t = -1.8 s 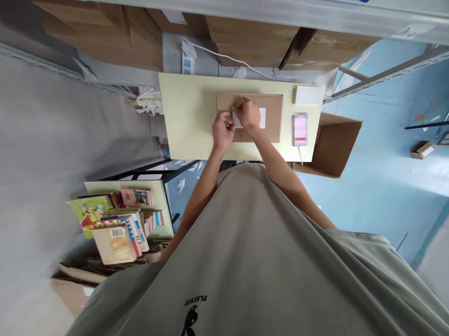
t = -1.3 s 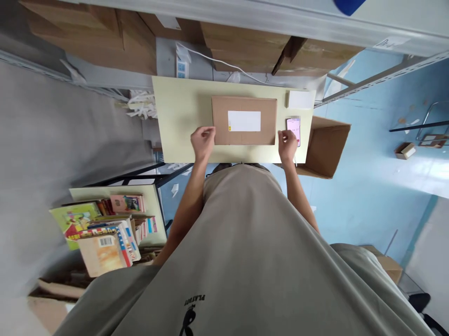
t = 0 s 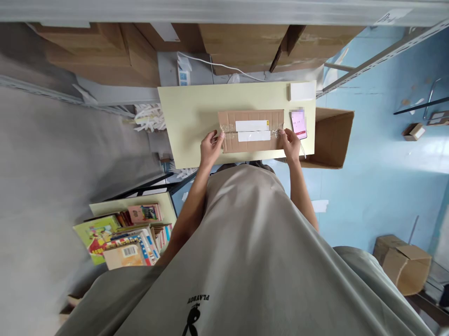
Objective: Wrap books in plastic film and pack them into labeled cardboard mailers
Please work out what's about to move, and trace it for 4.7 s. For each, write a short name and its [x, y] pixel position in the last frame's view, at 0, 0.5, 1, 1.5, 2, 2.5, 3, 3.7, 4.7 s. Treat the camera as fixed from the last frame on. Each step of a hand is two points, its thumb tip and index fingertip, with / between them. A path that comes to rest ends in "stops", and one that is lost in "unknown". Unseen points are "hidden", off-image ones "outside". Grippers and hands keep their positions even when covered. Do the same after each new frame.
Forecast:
labeled cardboard mailer box: [251, 131] [249, 140] [326, 121] [369, 150] [332, 146] [333, 150] [314, 191] hidden hidden
green picture book: [97, 234] [97, 234] [97, 234] [97, 234] [97, 234] [97, 234] [97, 234] [97, 234] [110, 226]
left hand: [224, 131]/[222, 134] [229, 143]/[225, 144] [299, 134]/[291, 121] [354, 158]/[349, 156] [344, 159]/[339, 155] [342, 157]/[332, 155] [262, 184]/[262, 178] [164, 288]/[168, 275] [84, 312]/[94, 300]
right hand: [281, 128]/[279, 130] [277, 144]/[275, 152] [351, 139]/[333, 139] [383, 154]/[379, 158] [343, 146]/[342, 147] [347, 140]/[340, 139] [298, 144]/[290, 139] [132, 265]/[141, 245] [104, 220]/[113, 207]

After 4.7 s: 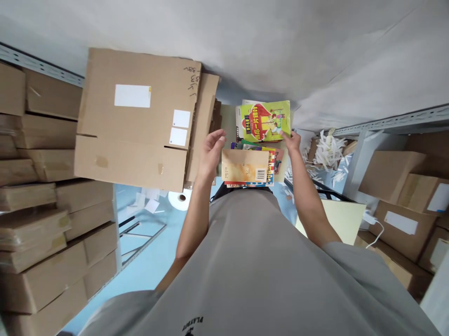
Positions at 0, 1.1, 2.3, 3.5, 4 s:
green picture book: [266, 121] [322, 249] [379, 317] [363, 306] [373, 319]
left hand: [226, 136]/[224, 131] [307, 248]/[304, 221] [366, 328]/[363, 304] [349, 319]/[346, 300] [370, 322]/[357, 297]
right hand: [278, 128]/[282, 132] [306, 277]/[310, 253] [372, 329]/[372, 306] [368, 321]/[351, 300] outside/[367, 319]

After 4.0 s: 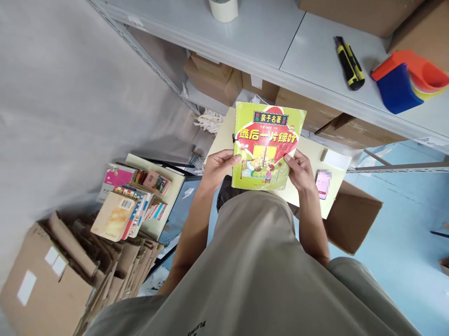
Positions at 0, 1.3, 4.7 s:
green picture book: [267, 147] [258, 153] [242, 134]
left hand: [243, 157]/[243, 156] [237, 147]/[233, 157] [201, 146]/[201, 148]
right hand: [284, 155]/[277, 150] [281, 153]/[280, 166] [198, 142]/[204, 140]

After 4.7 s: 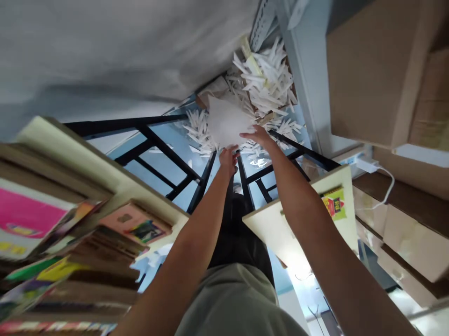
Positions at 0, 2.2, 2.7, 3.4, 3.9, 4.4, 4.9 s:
translucent plastic film sheet: [229, 122] hidden hidden outside [313, 242] [291, 223] [284, 214]

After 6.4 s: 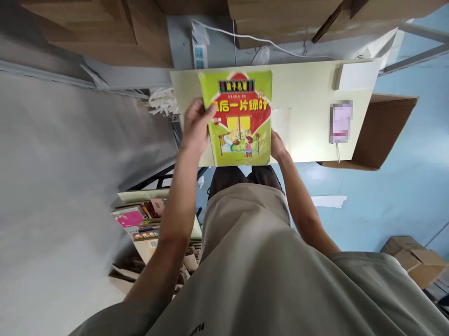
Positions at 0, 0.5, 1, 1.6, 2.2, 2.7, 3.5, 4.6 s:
green picture book: [238, 119] [245, 133] [246, 132] [236, 132] [239, 131] [250, 132] [252, 130] [229, 130]
translucent plastic film sheet: [279, 129] [239, 135] [239, 135] [241, 127] [239, 133] [250, 135] [251, 134] [227, 134]
left hand: [216, 102]/[216, 105] [232, 118]/[227, 127] [234, 120]/[230, 123] [223, 118]/[219, 124] [230, 127]/[219, 122] [237, 134]/[229, 127] unknown
right hand: [266, 123]/[255, 133] [278, 133]/[278, 133] [280, 138]/[284, 144] [232, 138]/[234, 138] [257, 126]/[259, 122] [259, 125]/[267, 127] [248, 119]/[252, 103] [233, 119]/[233, 106]

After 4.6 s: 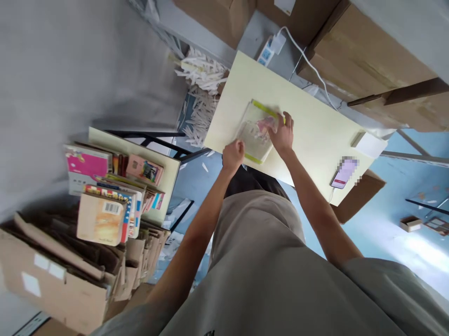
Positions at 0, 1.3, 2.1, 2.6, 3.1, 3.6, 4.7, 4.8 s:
yellow and black utility knife: hidden outside [323, 115] [248, 121] [246, 118] [241, 124] [251, 153] [258, 147]
left hand: [244, 144]/[244, 146] outside [234, 139]/[242, 121] [232, 126]/[244, 110] [232, 123]/[244, 111] [233, 123]/[246, 112] [231, 124]/[238, 108] [227, 125]/[234, 109]
right hand: [267, 124]/[272, 114] outside [316, 120]/[327, 109] [244, 124]/[253, 115] [242, 121]/[252, 113] [238, 132]/[244, 119] [250, 160]/[250, 153] [257, 155]/[257, 148]

